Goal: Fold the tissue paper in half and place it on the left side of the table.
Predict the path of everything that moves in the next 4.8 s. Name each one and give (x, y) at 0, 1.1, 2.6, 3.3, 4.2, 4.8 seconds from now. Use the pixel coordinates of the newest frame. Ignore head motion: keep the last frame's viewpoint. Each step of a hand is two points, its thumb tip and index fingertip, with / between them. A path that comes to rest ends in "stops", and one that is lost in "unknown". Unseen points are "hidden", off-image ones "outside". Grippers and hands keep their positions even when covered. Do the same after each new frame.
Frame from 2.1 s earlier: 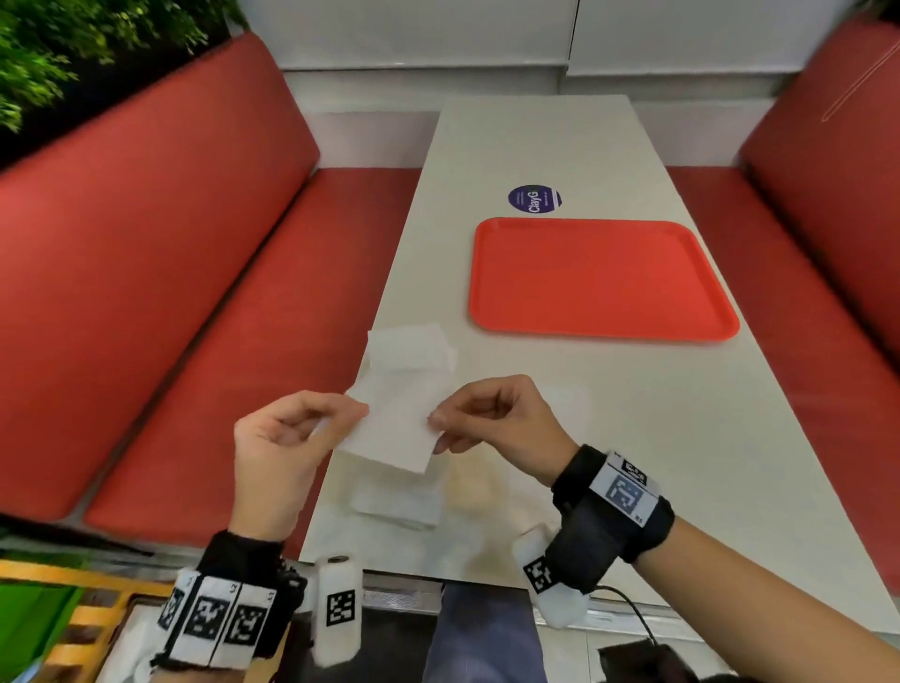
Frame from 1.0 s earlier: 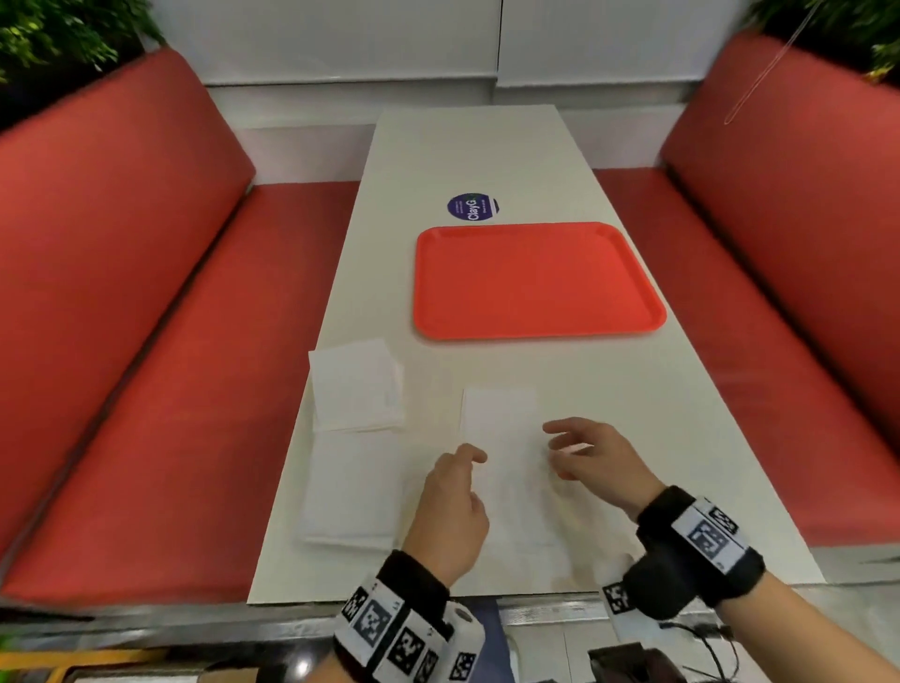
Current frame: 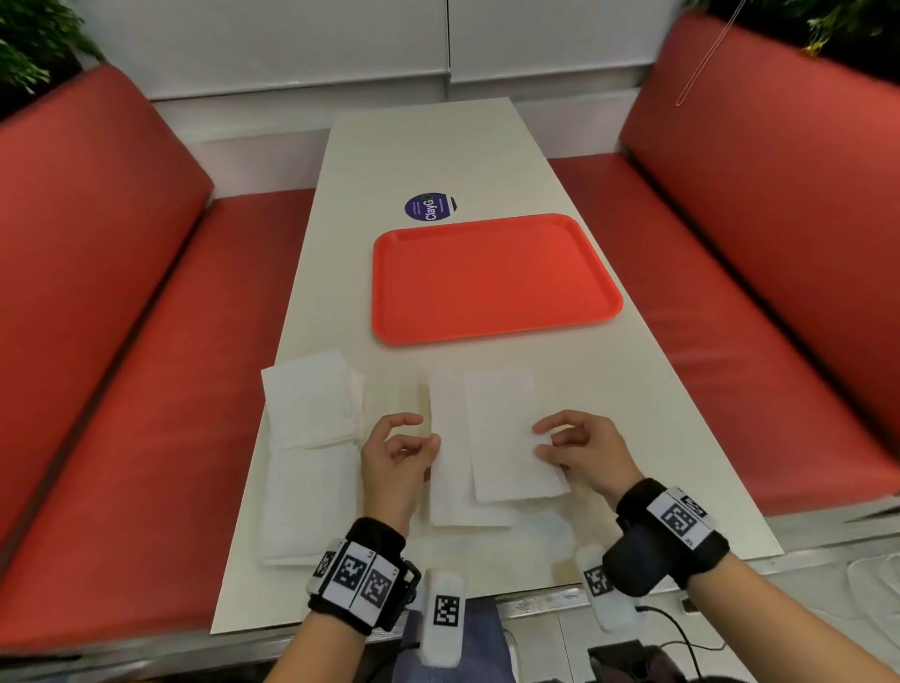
white tissue paper: (512, 435) (475, 451) (286, 507) (289, 516) stops
white tissue paper: (453, 458) (453, 458) (453, 458) (474, 458) (484, 469) (445, 502)
left hand: (434, 441)/(423, 424) (422, 403)/(439, 417) (300, 508)/(298, 478) (468, 465)/(450, 436) (424, 420)/(449, 437) (418, 461)/(378, 443)
right hand: (536, 451)/(536, 435) (517, 418)/(510, 422) (327, 493)/(332, 478) (480, 456)/(506, 423) (527, 421)/(517, 435) (446, 445)/(445, 443)

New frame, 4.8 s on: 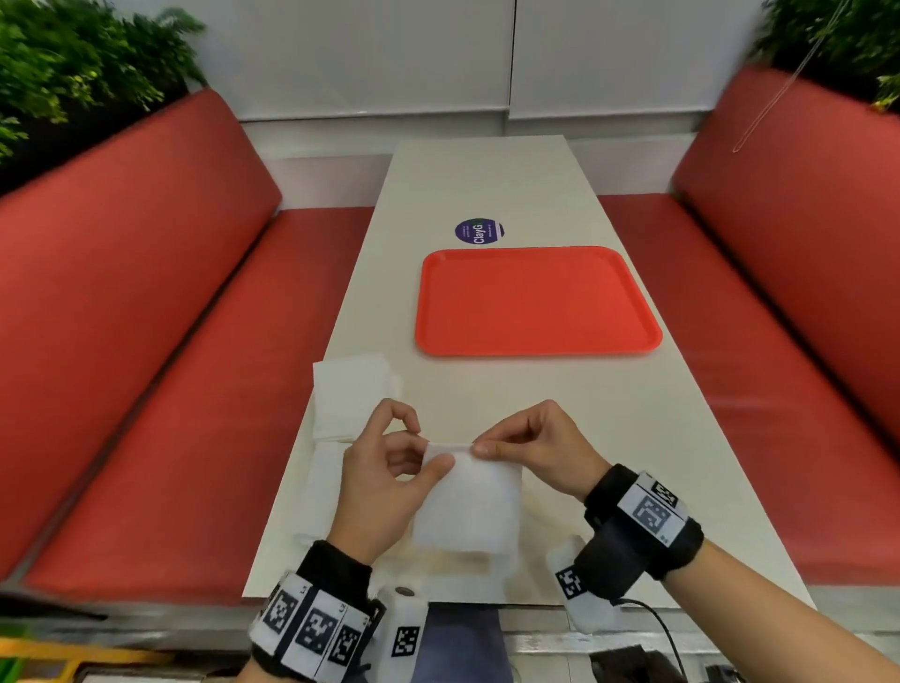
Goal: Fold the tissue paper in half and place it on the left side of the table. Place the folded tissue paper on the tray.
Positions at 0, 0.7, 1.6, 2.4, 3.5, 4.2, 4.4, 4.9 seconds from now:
white tissue paper: (470, 500) (342, 498) hidden hidden hidden hidden hidden hidden
stack of folded white tissues: (319, 497) (319, 497) (373, 469) (477, 282) (467, 295) (460, 297) stops
left hand: (449, 458)/(415, 436) (343, 473)/(310, 453) (363, 449)/(346, 467) (462, 280)/(453, 291) (462, 314)/(466, 319) (387, 316)/(410, 309) (309, 352)/(298, 347) (352, 380)/(349, 400)
right hand: (476, 448)/(474, 446) (362, 486)/(386, 452) (378, 463)/(373, 467) (498, 275)/(509, 278) (480, 273)/(481, 270) (443, 278)/(441, 264) (409, 342)/(410, 334) (367, 378)/(400, 378)

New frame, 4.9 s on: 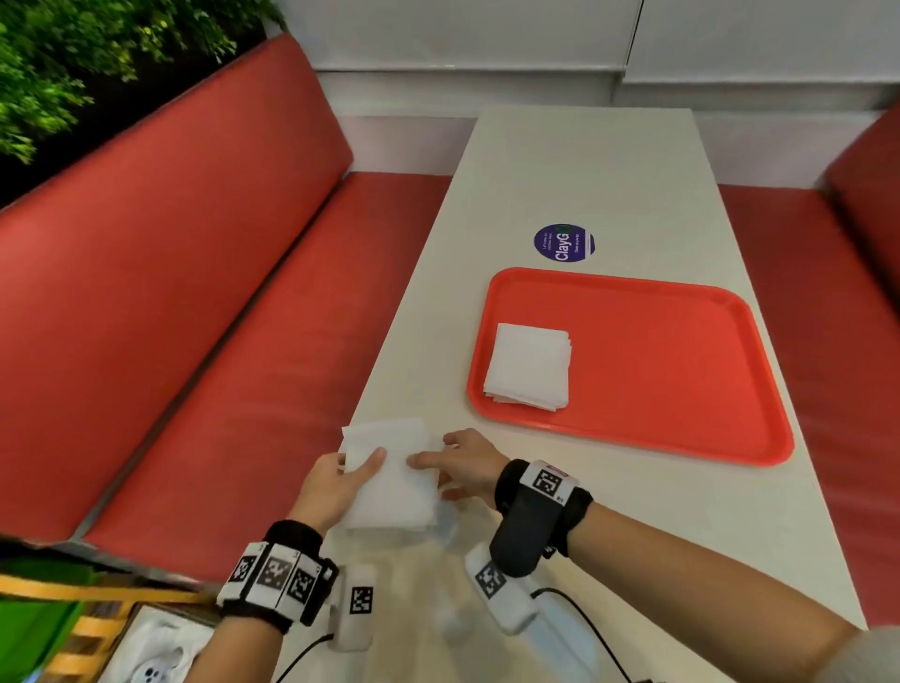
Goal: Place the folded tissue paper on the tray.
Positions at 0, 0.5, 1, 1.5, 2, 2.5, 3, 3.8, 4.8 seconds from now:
stack of folded white tissues: (390, 473) (418, 463) (591, 376) (623, 367) (615, 370) stops
left hand: (386, 449)/(381, 468) (417, 437)/(407, 426) (559, 357)/(521, 325) (628, 403)/(625, 393) (635, 437)/(633, 437) (629, 437)/(637, 429) (604, 390)/(577, 336) (594, 383)/(564, 341) (599, 377)/(582, 344)
right hand: (402, 459)/(443, 440) (402, 454)/(431, 417) (613, 355)/(599, 356) (624, 374)/(660, 365) (593, 300)/(608, 326) (668, 294)/(657, 309) (685, 340)/(643, 349) (644, 379)/(674, 368) (646, 360)/(656, 353)

